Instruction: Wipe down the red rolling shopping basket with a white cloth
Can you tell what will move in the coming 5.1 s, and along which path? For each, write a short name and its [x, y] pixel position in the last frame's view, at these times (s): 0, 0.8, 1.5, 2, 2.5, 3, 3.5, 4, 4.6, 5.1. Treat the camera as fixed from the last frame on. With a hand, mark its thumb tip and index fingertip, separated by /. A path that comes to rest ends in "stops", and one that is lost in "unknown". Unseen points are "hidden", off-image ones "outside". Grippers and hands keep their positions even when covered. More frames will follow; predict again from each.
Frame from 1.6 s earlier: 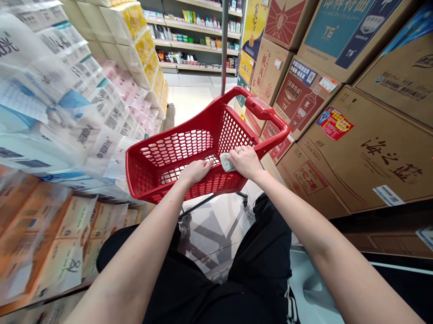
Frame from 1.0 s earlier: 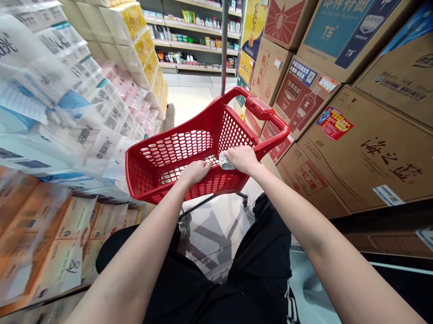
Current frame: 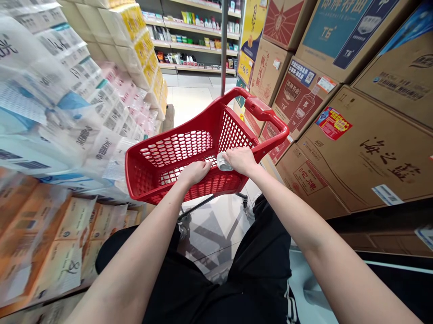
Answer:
right hand: [223, 155]/[230, 157] [223, 154]/[229, 157] [222, 156]/[228, 157] [222, 156]/[228, 157] [221, 161]/[226, 159] [219, 158]/[227, 160] [219, 165]/[225, 162] [217, 160]/[225, 162] [219, 165]/[224, 162] [223, 167]/[225, 162]

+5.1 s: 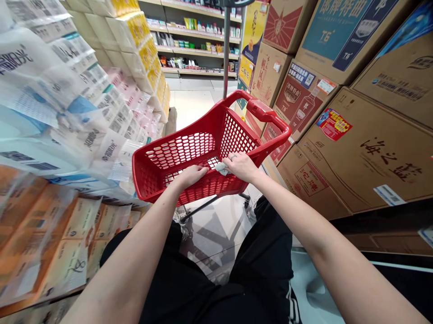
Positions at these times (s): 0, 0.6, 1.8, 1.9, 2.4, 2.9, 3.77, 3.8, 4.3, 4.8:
red rolling shopping basket: [208, 154] [214, 151] [218, 152] [219, 152] [221, 151] stops
white cloth: [221, 168] [238, 161] [241, 166] [240, 166] [238, 166] [239, 166] [233, 168] [232, 168] stops
left hand: [209, 168]/[207, 175] [221, 165]/[217, 175] [220, 168]/[216, 176] stops
right hand: [225, 167]/[226, 163] [245, 157]/[242, 155] [239, 163]/[240, 161] [237, 162]/[241, 162] [235, 159]/[242, 162] [236, 160]/[242, 162] [232, 163]/[238, 163] [232, 162]/[238, 164] [229, 169]/[236, 165] [232, 173]/[235, 165]

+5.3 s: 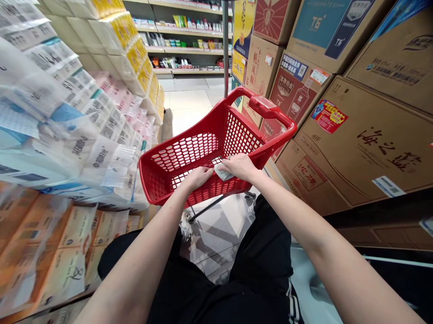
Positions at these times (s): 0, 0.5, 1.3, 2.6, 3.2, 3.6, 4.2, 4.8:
white cloth: [223, 172] [221, 170] [221, 168] [231, 166] [226, 168] [218, 173] [222, 170] [219, 173]
right hand: [219, 168]/[226, 165] [219, 165]/[227, 165] [220, 161]/[226, 165] [234, 165]/[235, 161] [226, 171]/[231, 163] [222, 174]/[225, 167] [220, 164]/[227, 164] [219, 172]/[225, 167]

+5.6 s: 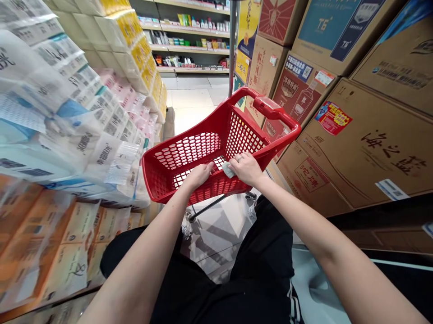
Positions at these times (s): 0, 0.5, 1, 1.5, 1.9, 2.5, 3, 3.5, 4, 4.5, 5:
white cloth: [228, 169] [222, 173] [223, 169] [217, 175] [218, 176] [217, 175] [207, 179] [218, 172] [224, 170] [204, 181] [216, 173]
left hand: [214, 162]/[214, 173] [213, 168]/[210, 177] [195, 175]/[196, 183] [196, 174]/[196, 182] [201, 172]/[201, 180] [198, 171]/[199, 180] stops
right hand: [229, 167]/[233, 165] [224, 170]/[227, 167] [224, 165]/[229, 164] [223, 173]/[219, 168] [220, 174]/[220, 169] [221, 173]/[220, 169] [212, 176]/[212, 172] [225, 170]/[222, 167] [230, 167]/[227, 164] [206, 181]/[207, 175] [217, 170]/[222, 169]

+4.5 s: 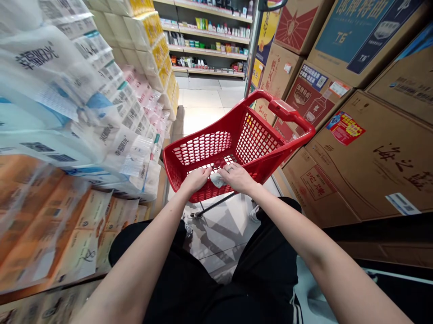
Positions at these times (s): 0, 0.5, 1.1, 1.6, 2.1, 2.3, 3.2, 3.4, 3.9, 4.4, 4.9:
white cloth: [217, 179] [230, 172] [227, 171] [224, 172] [224, 171] [224, 170] [228, 175] stops
left hand: [212, 168]/[211, 177] [211, 168]/[212, 178] [211, 170]/[211, 178] [211, 171]/[211, 179] [210, 170]/[209, 179] [211, 170]/[209, 178] [220, 172]/[221, 178] [219, 176]/[219, 184] stops
right hand: [220, 179]/[220, 173] [231, 169]/[235, 168] [228, 167]/[232, 167] [225, 167]/[230, 167] [224, 167]/[229, 166] [225, 166]/[229, 166] [229, 171]/[232, 170] [231, 167]/[235, 168] [230, 170]/[233, 171] [232, 175]/[230, 169] [229, 170]/[233, 170]

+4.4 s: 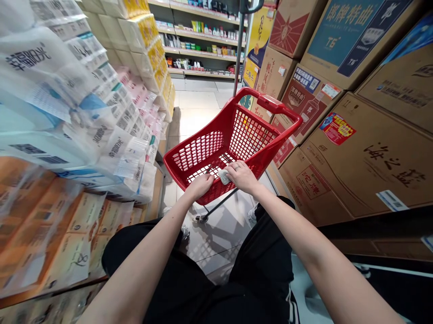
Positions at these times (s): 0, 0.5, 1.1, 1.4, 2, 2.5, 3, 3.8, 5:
white cloth: [225, 176] [224, 176] [218, 178] [221, 177] [226, 173] [227, 172] [230, 170] stops
right hand: [227, 175]/[225, 170] [225, 171]/[228, 171] [220, 175]/[223, 173] [223, 174]/[224, 172] [228, 171]/[228, 167] [229, 170]/[227, 166] [233, 168]/[232, 164] stops

